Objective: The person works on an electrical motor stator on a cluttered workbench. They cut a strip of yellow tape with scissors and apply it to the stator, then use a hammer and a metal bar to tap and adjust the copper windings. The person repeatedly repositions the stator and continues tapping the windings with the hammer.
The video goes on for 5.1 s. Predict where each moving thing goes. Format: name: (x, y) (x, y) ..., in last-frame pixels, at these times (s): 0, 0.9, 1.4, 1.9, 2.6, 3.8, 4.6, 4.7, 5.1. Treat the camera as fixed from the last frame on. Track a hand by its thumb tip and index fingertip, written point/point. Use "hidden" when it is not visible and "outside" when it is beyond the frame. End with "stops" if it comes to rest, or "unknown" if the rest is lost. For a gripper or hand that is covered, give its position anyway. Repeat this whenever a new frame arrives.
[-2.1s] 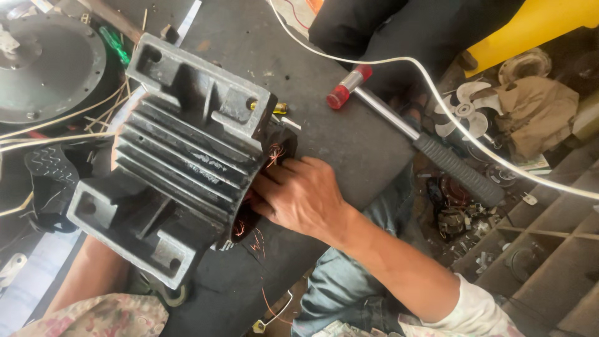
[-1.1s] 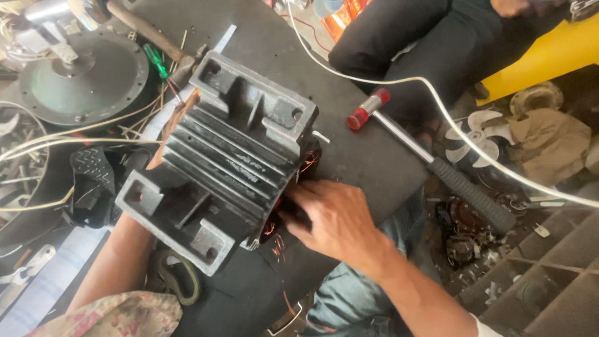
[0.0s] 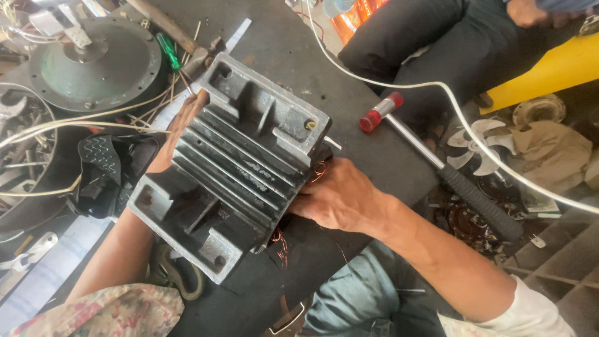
finned grey motor stator: (234, 170) (240, 182) (236, 168) (239, 164) (208, 186) stops
green-handled scissors: (178, 273) (178, 273) (178, 273) (178, 273) (178, 273) (135, 266) outside outside outside
left hand: (220, 140)/(202, 93) (221, 149)/(207, 104) (216, 139)/(209, 100) (204, 160)/(203, 116) outside outside outside outside outside
right hand: (297, 206)/(281, 203) (301, 222)/(288, 212) (299, 217)/(287, 198) (297, 214)/(290, 204) outside (141, 307)/(132, 250) outside outside outside

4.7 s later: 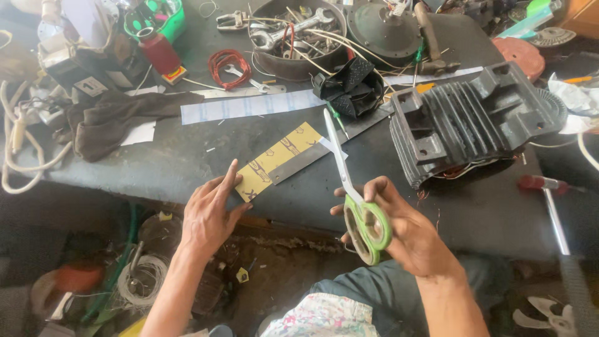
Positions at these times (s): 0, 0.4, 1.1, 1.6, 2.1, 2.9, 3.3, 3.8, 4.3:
green-handled scissors: (354, 198) (367, 179) (301, 259) (294, 247) (284, 247) (280, 243) (281, 241) (278, 238) (276, 240)
left hand: (247, 207)/(233, 160) (241, 190)/(219, 157) (234, 189)/(210, 148) (240, 184)/(216, 149) (242, 179)/(213, 147) (249, 185)/(232, 154) stops
right hand: (389, 219)/(366, 198) (353, 228)/(371, 165) (321, 262)/(290, 242) (312, 243)/(277, 234) (279, 267)/(275, 228) (275, 263)/(272, 227) (281, 254)/(270, 224) (271, 258)/(269, 222) (268, 259)/(268, 223)

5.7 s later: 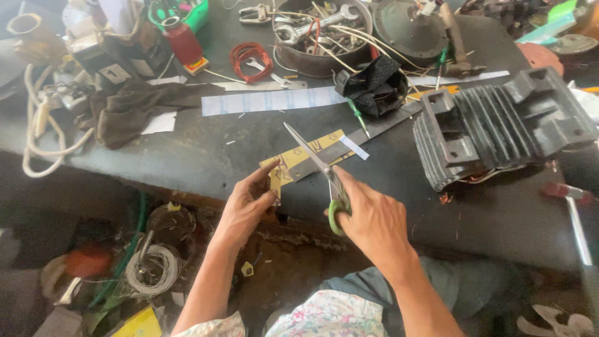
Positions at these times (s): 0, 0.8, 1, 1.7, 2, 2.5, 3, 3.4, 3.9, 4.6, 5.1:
finned grey motor stator: (501, 129) (501, 129) (501, 129) (501, 129) (501, 129) (501, 129) (501, 129) (501, 129) (479, 144) (476, 143) (480, 142)
green-handled scissors: (326, 174) (349, 182) stops
small yellow tape strip: (275, 185) (371, 229) (382, 237) (432, 248) (440, 247) (446, 241) (479, 241) (512, 207) hidden hidden (488, 194)
left hand: (276, 194)/(280, 159) (363, 236)/(368, 194) (376, 246)/(383, 200) (418, 249)/(441, 215) (429, 249)/(456, 208) (439, 245)/(464, 201) (442, 232)/(455, 187) (418, 101)/(422, 95) (407, 121)/(418, 123) (404, 125)/(419, 128) (410, 124)/(423, 120)
right hand: (332, 213)/(337, 167) (380, 238)/(383, 228) (393, 248)/(398, 237) (427, 254)/(438, 244) (439, 254)/(447, 247) (454, 253)/(460, 240) (486, 249)/(495, 237) (499, 195)/(511, 189) (485, 187)/(497, 179) (478, 188)/(490, 179) (491, 202)/(496, 189)

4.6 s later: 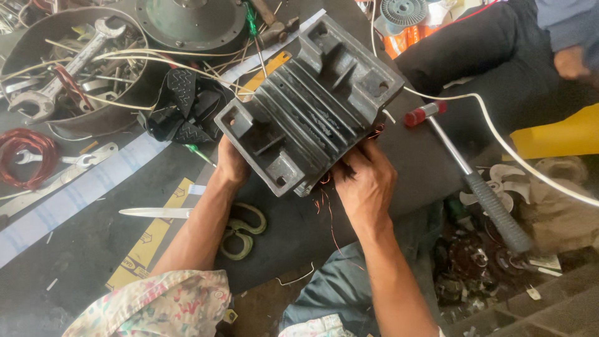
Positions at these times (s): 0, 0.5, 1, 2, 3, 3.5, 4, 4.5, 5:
finned grey motor stator: (309, 107) (310, 106) (307, 108) (298, 114) (295, 114) (296, 111) (300, 109) (308, 105) (313, 103)
left hand: (236, 119)/(258, 108) (237, 119)/(255, 99) (234, 119)/(253, 97) (224, 118)/(251, 109) (229, 119)/(244, 114) (234, 122)/(249, 118) (236, 126)/(250, 125) (262, 149)/(249, 103) (331, 158)/(307, 150)
right hand: (335, 156)/(338, 143) (350, 167)/(347, 153) (348, 154)/(344, 151) (346, 153)/(346, 147) (351, 165)/(344, 147) (349, 167)/(346, 150) (339, 169)/(334, 162) (341, 166)/(343, 149) (348, 164)/(342, 159)

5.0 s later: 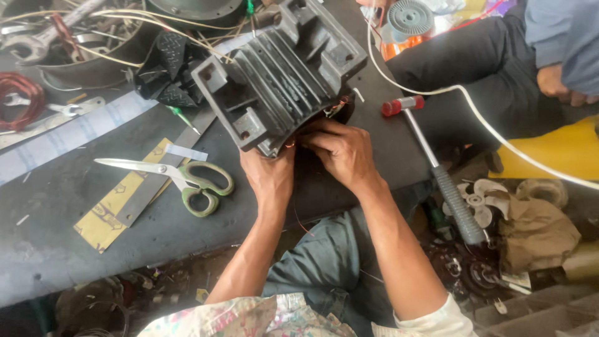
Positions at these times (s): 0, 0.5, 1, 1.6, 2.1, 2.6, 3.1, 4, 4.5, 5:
red-headed hammer: (436, 166) (436, 166) (436, 166) (430, 166) (353, 193) (349, 183) (319, 209) (319, 200) (322, 199) (333, 190)
left hand: (293, 136)/(272, 126) (288, 143)/(271, 132) (289, 147)/(276, 132) (291, 147)/(254, 118) (291, 145)/(258, 119) (289, 145)/(256, 118) (291, 143)/(258, 122) (289, 142)/(253, 122) (288, 143)/(249, 120) (287, 145)/(255, 120)
right hand: (310, 145)/(303, 138) (302, 142)/(312, 129) (304, 140)/(308, 132) (420, 172)/(416, 143) (344, 192)/(343, 158) (339, 185)/(331, 149) (318, 201)/(337, 162) (311, 190)/(323, 149) (311, 184)/(319, 143) (322, 179)/(323, 140)

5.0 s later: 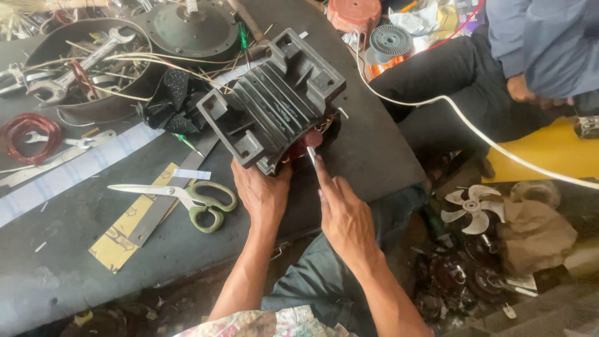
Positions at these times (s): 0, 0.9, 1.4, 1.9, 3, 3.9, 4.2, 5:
finned grey motor stator: (272, 103) (271, 109) (262, 108) (251, 114) (296, 139) (330, 148) stops
red-headed hammer: (330, 194) (398, 188) (368, 222) stops
left hand: (287, 163)/(256, 143) (242, 174)/(198, 125) (248, 185)/(169, 109) (319, 245)/(247, 187) (278, 215)/(270, 183) (293, 213)/(319, 188) (288, 222)/(315, 186) (285, 215)/(315, 185)
right hand: (321, 191)/(319, 155) (385, 170)/(381, 142) (335, 163)/(338, 136) (276, 146)/(284, 119) (368, 145)/(361, 117) (388, 184)/(399, 170) (314, 228)/(317, 205) (305, 212)/(312, 197)

